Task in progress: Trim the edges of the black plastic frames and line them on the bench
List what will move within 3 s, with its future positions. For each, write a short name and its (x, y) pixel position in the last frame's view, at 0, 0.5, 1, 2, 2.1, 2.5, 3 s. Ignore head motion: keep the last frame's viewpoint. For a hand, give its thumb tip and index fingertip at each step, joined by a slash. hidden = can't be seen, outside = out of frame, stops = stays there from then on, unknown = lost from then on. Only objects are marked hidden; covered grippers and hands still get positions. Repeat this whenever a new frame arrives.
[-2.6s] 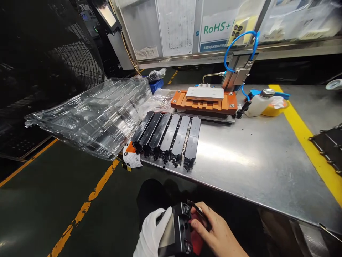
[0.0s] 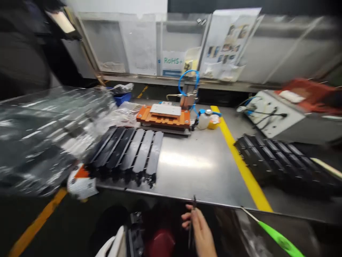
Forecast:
black plastic frame: hidden hidden (114, 253) outside outside outside outside
slim metal utility knife: (192, 221) (176, 238) outside (170, 236) (170, 236) (169, 235) (165, 241)

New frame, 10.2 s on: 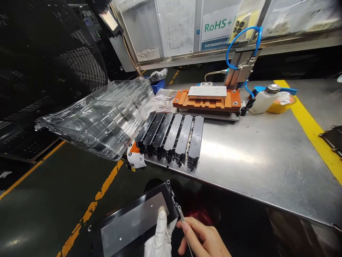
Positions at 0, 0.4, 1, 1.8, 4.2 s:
black plastic frame: hidden (138, 217) (143, 212) (154, 202) (195, 231)
slim metal utility knife: hidden (187, 215) (217, 214) (217, 213) (230, 219)

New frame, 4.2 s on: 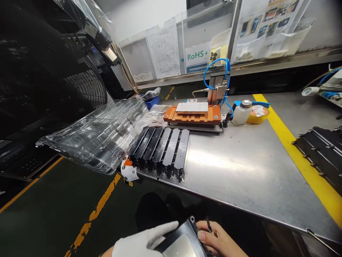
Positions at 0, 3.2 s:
black plastic frame: (181, 244) (194, 153)
black plastic frame: (315, 164) (328, 155)
left hand: outside/(178, 224) outside/(321, 141)

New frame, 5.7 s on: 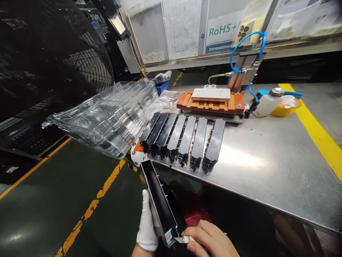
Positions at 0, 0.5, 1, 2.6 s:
black plastic frame: (159, 202) (157, 212) (171, 214) (172, 226)
slim metal utility knife: hidden (199, 208) (192, 234) (193, 212)
left hand: (149, 190)/(161, 190) (144, 196)/(158, 191) (161, 198)/(175, 206) (166, 220)/(174, 220)

